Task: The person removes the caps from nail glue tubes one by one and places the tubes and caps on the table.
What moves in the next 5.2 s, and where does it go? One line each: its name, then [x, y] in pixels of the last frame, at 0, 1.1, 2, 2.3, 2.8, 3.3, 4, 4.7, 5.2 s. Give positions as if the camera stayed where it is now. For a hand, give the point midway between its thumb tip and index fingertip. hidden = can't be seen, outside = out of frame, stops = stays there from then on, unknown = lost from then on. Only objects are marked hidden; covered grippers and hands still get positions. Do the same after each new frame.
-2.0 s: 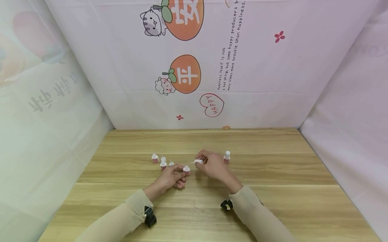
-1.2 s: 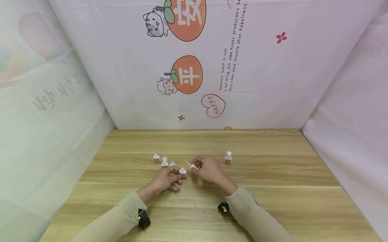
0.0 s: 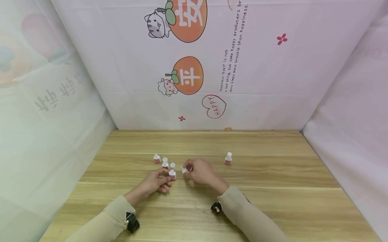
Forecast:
small pink nail glue bottle: [172, 175] [164, 173] stops
white brush cap: [185, 171] [177, 171] stops
left hand: [175, 177] [167, 175] [165, 173] [164, 173] [163, 175] [164, 179] [167, 179] [174, 183] [180, 182]
right hand: [188, 172] [182, 172] [181, 172] [183, 172] [187, 172] [193, 172] [198, 171] [204, 171] [207, 170]

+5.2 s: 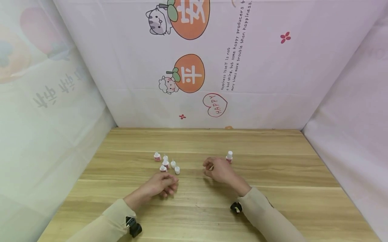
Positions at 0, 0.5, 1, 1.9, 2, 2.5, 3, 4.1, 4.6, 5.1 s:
pink nail glue bottle with white cap: [229, 157] [229, 157] [229, 157] [229, 157] [229, 157] [229, 157] [229, 157] [229, 158] [226, 159] [221, 161]
left hand: [181, 181] [189, 179] [194, 177] [198, 176] [198, 176] [200, 175] [200, 174] [204, 172] [206, 171] [207, 171]
right hand: [207, 169] [211, 171] [214, 170] [221, 168] [222, 168] [226, 166] [232, 162] [233, 155] [230, 157] [224, 159]

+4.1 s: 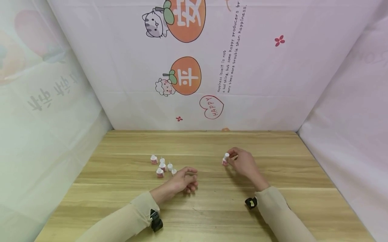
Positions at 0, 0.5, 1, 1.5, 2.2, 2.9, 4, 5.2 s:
pink nail glue bottle with white cap: [226, 159] [223, 161] [217, 162] [209, 165] [203, 167] stops
right hand: [230, 157] [227, 158] [220, 160] [214, 163] [208, 166] stops

